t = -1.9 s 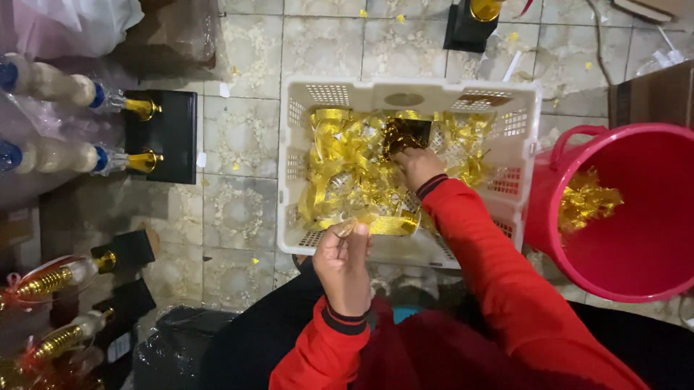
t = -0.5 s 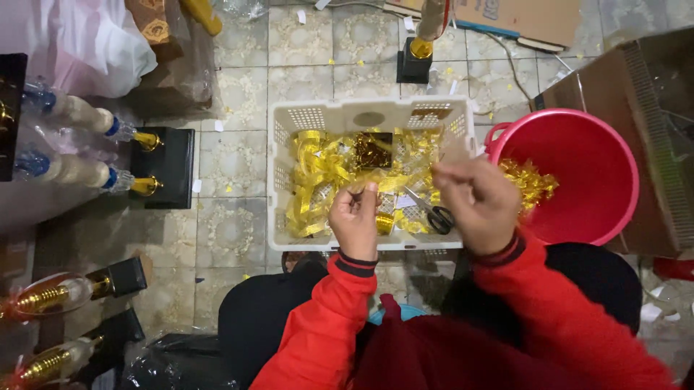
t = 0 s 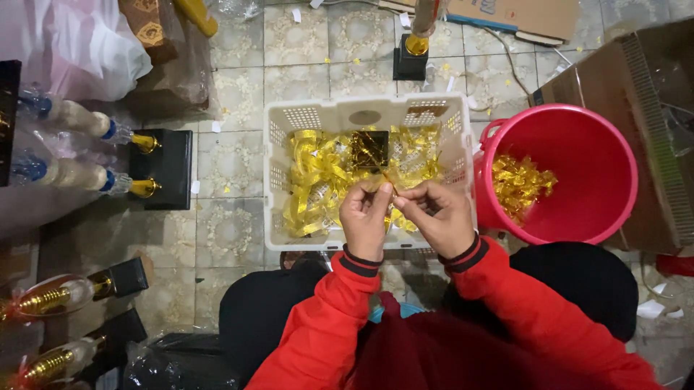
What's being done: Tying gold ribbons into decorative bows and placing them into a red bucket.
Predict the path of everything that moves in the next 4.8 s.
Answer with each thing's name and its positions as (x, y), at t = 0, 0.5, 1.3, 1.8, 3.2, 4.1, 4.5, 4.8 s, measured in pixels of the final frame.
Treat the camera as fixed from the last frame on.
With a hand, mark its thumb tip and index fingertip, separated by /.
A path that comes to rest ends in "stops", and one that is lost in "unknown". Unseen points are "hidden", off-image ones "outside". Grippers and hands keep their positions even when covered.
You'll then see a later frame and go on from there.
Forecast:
gold ribbon bow: (377, 184) (380, 188) (396, 193) (398, 195) (407, 204) (410, 208) (405, 203) (403, 203)
thin gold twist tie: (388, 184) (392, 197) (407, 190) (401, 191) (414, 199) (414, 201) (408, 197) (407, 200)
left hand: (387, 183)/(385, 187) (383, 183)/(380, 191) (404, 202)/(401, 204) (404, 202)/(400, 208) (413, 214)/(412, 217) (410, 220)/(410, 223) (406, 207)/(407, 215) (401, 207)/(401, 213)
right hand: (399, 203)/(402, 194) (399, 211)/(402, 204) (415, 190)/(414, 178) (407, 193)/(410, 184) (420, 196)/(416, 195) (415, 199)/(412, 190) (413, 203)/(414, 194) (413, 199)/(412, 196)

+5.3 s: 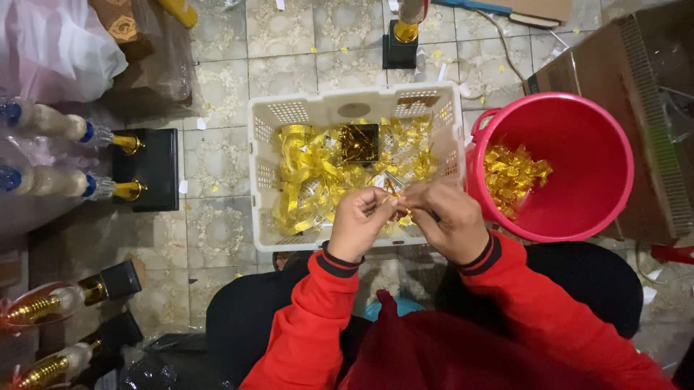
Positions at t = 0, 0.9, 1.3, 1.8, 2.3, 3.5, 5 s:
gold ribbon bow: (397, 206) (400, 197) (399, 202) (411, 208) (411, 208) (394, 195) (402, 198)
thin gold twist tie: (397, 200) (391, 193) (400, 194) (412, 200) (406, 203) (399, 198) (406, 200)
left hand: (394, 200)/(395, 209) (399, 199)/(396, 205) (404, 203)/(398, 203) (405, 212)/(402, 204) (412, 206)/(404, 195) (388, 187)/(388, 185) (402, 200)/(397, 198)
right hand: (407, 204)/(405, 205) (424, 202)/(414, 179) (410, 202)/(407, 191) (423, 199)/(419, 193) (408, 196)/(405, 199) (412, 201)/(419, 189) (409, 205)/(411, 207)

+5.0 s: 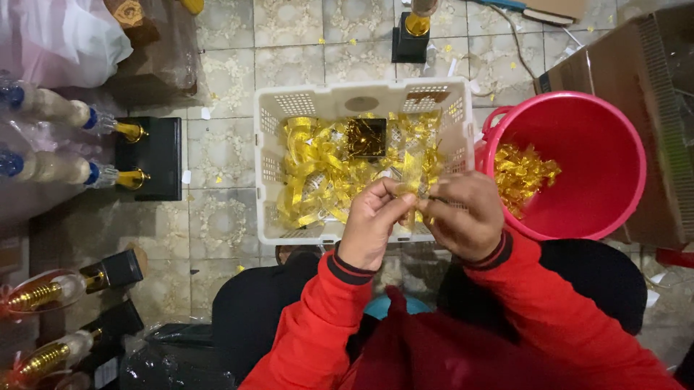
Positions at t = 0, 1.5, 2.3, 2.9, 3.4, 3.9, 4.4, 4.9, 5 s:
gold ribbon bow: (412, 195) (407, 198) (384, 196) (399, 209) (390, 198) (383, 196) (387, 205) stops
thin gold twist tie: (416, 197) (411, 201) (387, 200) (404, 216) (397, 207) (390, 198) stops
left hand: (413, 197)/(408, 194) (404, 206)/(403, 196) (391, 204)/(387, 199) (404, 216)/(402, 209) (389, 207)/(390, 204) (375, 199)/(378, 196) (385, 204)/(377, 180) (391, 210)/(387, 182) (391, 209)/(387, 181)
right hand: (420, 202)/(422, 204) (412, 206)/(411, 202) (433, 196)/(432, 171) (409, 219)/(412, 211) (396, 223)/(404, 176) (406, 203)/(410, 201) (394, 214)/(412, 156) (404, 200)/(400, 200) (405, 199)/(400, 198)

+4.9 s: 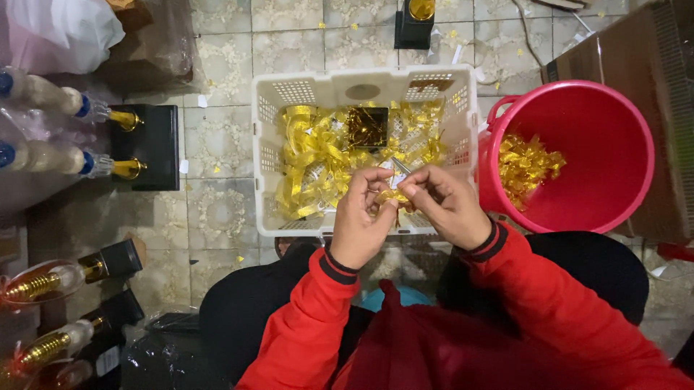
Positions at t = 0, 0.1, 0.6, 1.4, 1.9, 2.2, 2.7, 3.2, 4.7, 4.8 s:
gold ribbon bow: (393, 199) (392, 201) (391, 201) (495, 165) (535, 170) hidden hidden hidden hidden hidden
gold ribbon bow: hidden hidden hidden hidden hidden hidden hidden (347, 194) (352, 170) (352, 174)
left hand: (392, 202)/(388, 174) (393, 202)/(388, 173) (396, 208)/(384, 172) (376, 178)/(370, 161) (381, 177)/(373, 157) (339, 173)/(337, 157) (287, 188)/(294, 177) (272, 206)/(280, 198) (344, 185)/(347, 176) (343, 190)/(352, 186)
right hand: (406, 193)/(402, 192) (407, 191)/(402, 190) (405, 194)/(403, 188) (506, 171)/(505, 164) (560, 165)/(582, 146) (496, 160)/(507, 140) (380, 193)/(373, 176) (358, 198)/(349, 193) (352, 178)/(347, 164) (360, 179)/(358, 165)

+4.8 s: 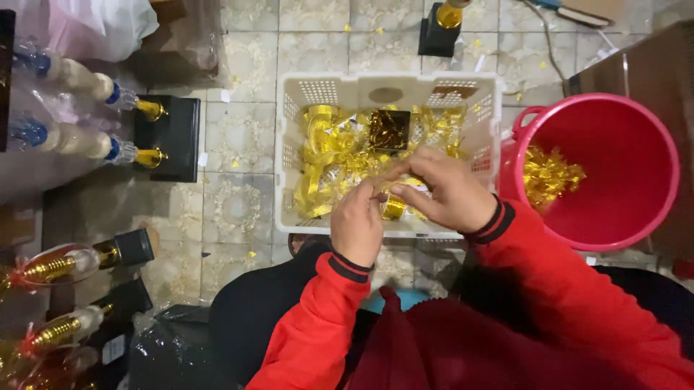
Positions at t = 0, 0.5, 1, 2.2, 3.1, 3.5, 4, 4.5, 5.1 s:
gold ribbon bow: (385, 184) (399, 186) (412, 202) (425, 210) (417, 205) (424, 209) (378, 196) (383, 209) (393, 210)
left hand: (372, 200)/(383, 196) (382, 196)/(387, 187) (406, 199)/(399, 197) (419, 209)/(416, 206) (414, 205)/(414, 205) (421, 207)/(415, 208) (368, 185)/(367, 193) (377, 208)/(375, 209) (388, 210)/(384, 205)
right hand: (396, 190)/(394, 177) (445, 200)/(447, 199) (424, 210)/(431, 199) (437, 198)/(436, 196) (425, 197)/(432, 181) (422, 197)/(429, 183) (443, 138)/(449, 127) (405, 141)/(402, 132) (400, 145)/(390, 129)

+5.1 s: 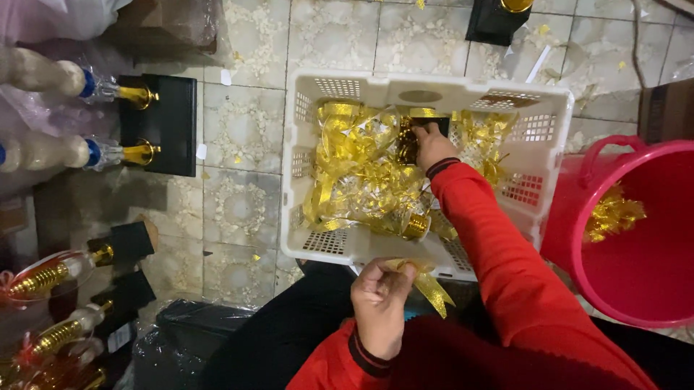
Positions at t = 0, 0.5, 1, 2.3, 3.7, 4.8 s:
gold ribbon bow: (418, 274) (423, 281) (411, 263) (430, 257) (441, 268) (465, 283)
thin gold twist tie: hidden (430, 128) (460, 186) (429, 263) (441, 268) (467, 273)
left hand: (411, 273)/(407, 267) (414, 278)/(411, 272) (405, 254)/(402, 260) (428, 264)/(422, 269) (436, 267)/(438, 269) (464, 285)/(461, 276)
right hand: (427, 151)/(417, 129) (432, 134)/(433, 124) (464, 178)/(482, 161) (431, 278)/(439, 262) (451, 272)/(461, 253) (470, 276)/(468, 269)

